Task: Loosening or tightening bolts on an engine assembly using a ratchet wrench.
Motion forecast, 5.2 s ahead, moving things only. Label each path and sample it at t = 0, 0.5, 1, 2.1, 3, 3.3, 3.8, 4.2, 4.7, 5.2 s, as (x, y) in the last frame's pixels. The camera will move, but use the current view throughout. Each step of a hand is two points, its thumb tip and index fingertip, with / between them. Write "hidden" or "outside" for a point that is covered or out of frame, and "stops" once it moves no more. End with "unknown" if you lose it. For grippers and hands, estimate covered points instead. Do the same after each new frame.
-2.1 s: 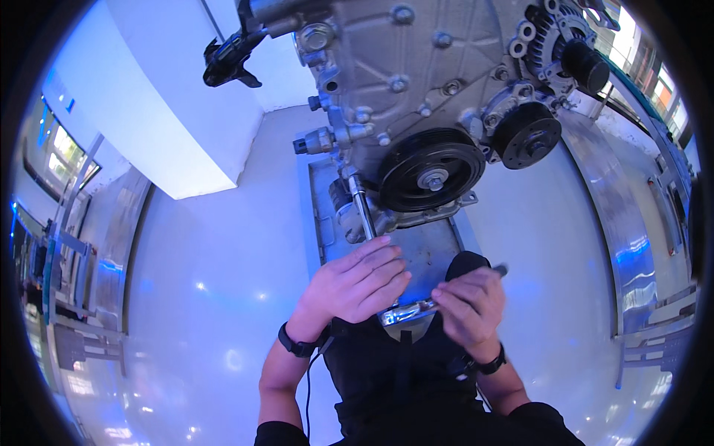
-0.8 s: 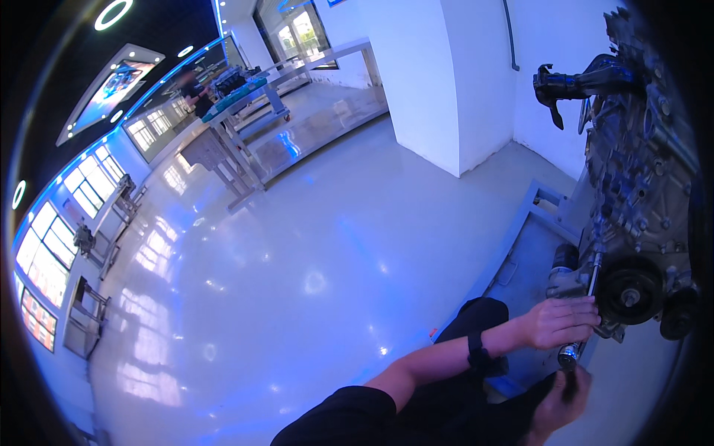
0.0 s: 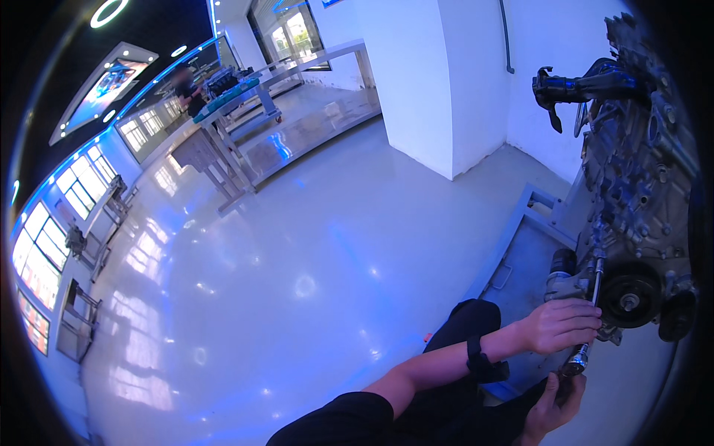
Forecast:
chrome ratchet wrench with extension and socket: (577, 361) (571, 364) (568, 362) (538, 367) (550, 372) (551, 371) (543, 371) (544, 372) (542, 375) (549, 400)
left hand: (582, 338)/(588, 329) (576, 345)/(585, 336) (571, 346)/(583, 338) (561, 348)/(566, 340) (578, 277)/(586, 300) (581, 279)/(582, 297) (574, 289)/(581, 302) (571, 287)/(580, 304) (575, 283)/(584, 301) (584, 264)/(589, 258)
right hand: (559, 375)/(572, 367) (581, 379)/(591, 373) (588, 375)/(596, 367) (539, 376)/(553, 366) (562, 382)/(572, 368) (534, 378)/(548, 366) (548, 379)/(560, 367) (556, 385)/(565, 372) (548, 384)/(559, 376) (546, 410)/(552, 407)

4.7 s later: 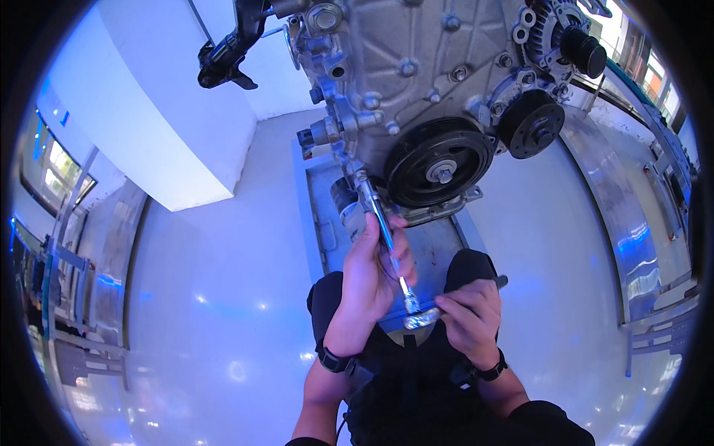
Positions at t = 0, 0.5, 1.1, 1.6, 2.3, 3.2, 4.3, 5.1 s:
chrome ratchet wrench with extension and socket: (417, 316) (463, 307) (444, 321) (441, 318) (452, 322) (412, 314) (419, 241) (439, 333)
left hand: (367, 212)/(393, 219) (365, 183)/(363, 175) (349, 186)/(343, 178) (344, 194)/(336, 185) (364, 187)/(348, 176) (394, 263)/(390, 234) (458, 314)/(431, 317) (428, 331)/(418, 329)
right hand: (439, 307)/(439, 298) (468, 318)/(473, 308) (455, 329)/(459, 315) (451, 329)/(456, 315) (457, 330)/(463, 317) (399, 328)/(413, 314) (438, 326)/(430, 310) (463, 332)/(497, 310)

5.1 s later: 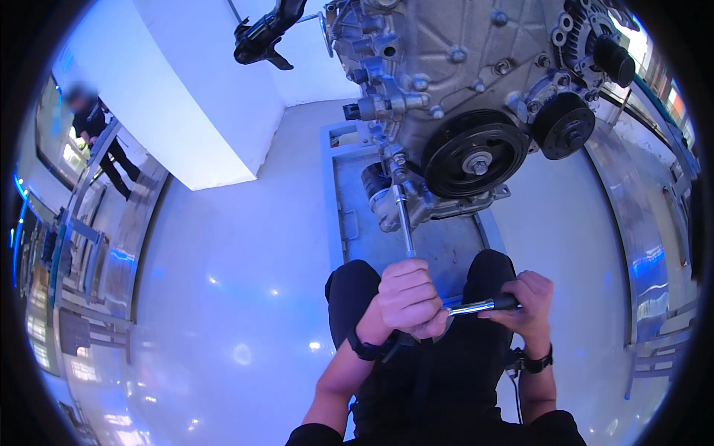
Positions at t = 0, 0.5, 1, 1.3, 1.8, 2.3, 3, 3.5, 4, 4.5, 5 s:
chrome ratchet wrench with extension and socket: (455, 309) (447, 309) (444, 297) (399, 299) (449, 311) (444, 293) (430, 301) (422, 304) (417, 307) (415, 307) hidden
left hand: (446, 302)/(437, 300) (466, 296)/(444, 293) (431, 283)/(440, 269) (380, 272)/(380, 270) (430, 275)/(441, 272) (445, 260)/(456, 247) (433, 256)/(444, 249) (430, 249)/(438, 241) (430, 244)/(436, 240) (423, 243)/(430, 237) (386, 268)/(374, 245)
right hand: (477, 313)/(510, 292) (434, 306)/(441, 298) (494, 280)/(525, 247) (470, 297)/(495, 264) (504, 288)/(504, 269) (477, 313)/(477, 298) (477, 305)/(467, 288) (475, 314)/(458, 291) (471, 318)/(460, 299) (473, 311)/(462, 290) (439, 329)/(438, 304)

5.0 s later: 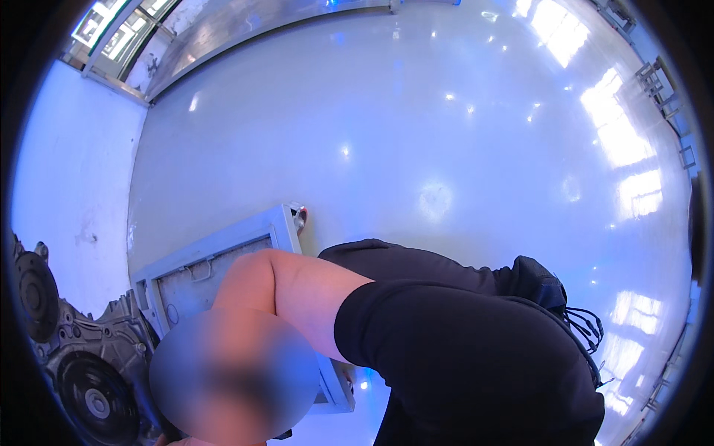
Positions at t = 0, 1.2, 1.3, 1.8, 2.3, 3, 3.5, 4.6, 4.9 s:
left hand: outside outside (203, 443)/(190, 444) (197, 445)/outside outside (189, 445)/outside outside (185, 444)/outside (190, 443)/outside
right hand: outside outside outside (232, 435)/outside (232, 430)/outside (222, 441)/outside outside stops

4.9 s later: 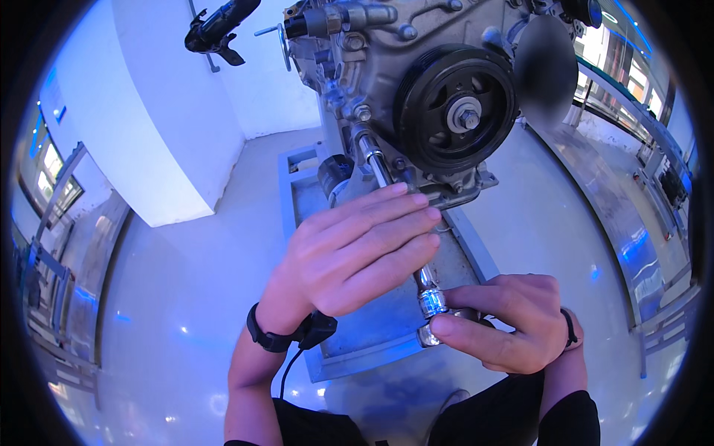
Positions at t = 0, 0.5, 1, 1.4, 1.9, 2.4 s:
left hand: (419, 245)/(435, 234) (418, 239)/(430, 229) (422, 239)/(437, 231) (408, 245)/(416, 228) (384, 200)/(407, 183) (405, 193)/(394, 185)
right hand: (457, 326)/(429, 322) (459, 319)/(431, 318) (456, 321)/(427, 319) (454, 323)/(426, 320) (464, 306)/(440, 317) (455, 317)/(441, 306)

